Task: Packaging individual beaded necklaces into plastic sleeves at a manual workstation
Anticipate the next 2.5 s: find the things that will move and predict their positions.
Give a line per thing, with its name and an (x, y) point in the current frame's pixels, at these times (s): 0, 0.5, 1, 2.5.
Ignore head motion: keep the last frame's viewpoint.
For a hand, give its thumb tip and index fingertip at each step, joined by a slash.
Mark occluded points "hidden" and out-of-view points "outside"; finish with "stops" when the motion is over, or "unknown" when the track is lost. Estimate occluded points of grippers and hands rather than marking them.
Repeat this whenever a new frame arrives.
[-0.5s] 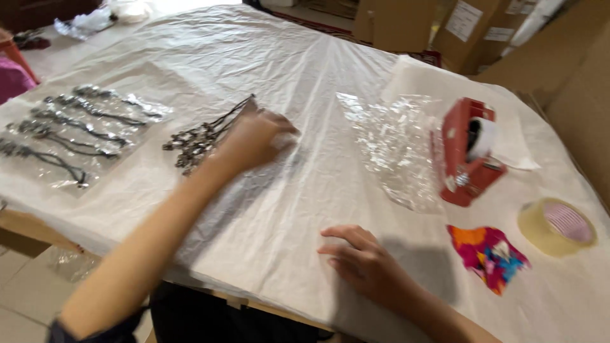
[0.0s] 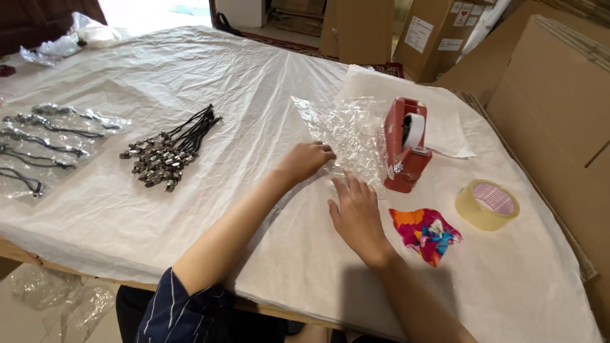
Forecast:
clear plastic sleeve: hidden (312, 173) (316, 188) (287, 208)
left hand: (326, 161)/(332, 160) (294, 145)/(300, 142) (297, 162)/(305, 154) (272, 143)/(268, 143)
right hand: (330, 203)/(334, 180) (329, 192)/(339, 176) (324, 194)/(334, 167) (296, 216)/(283, 212)

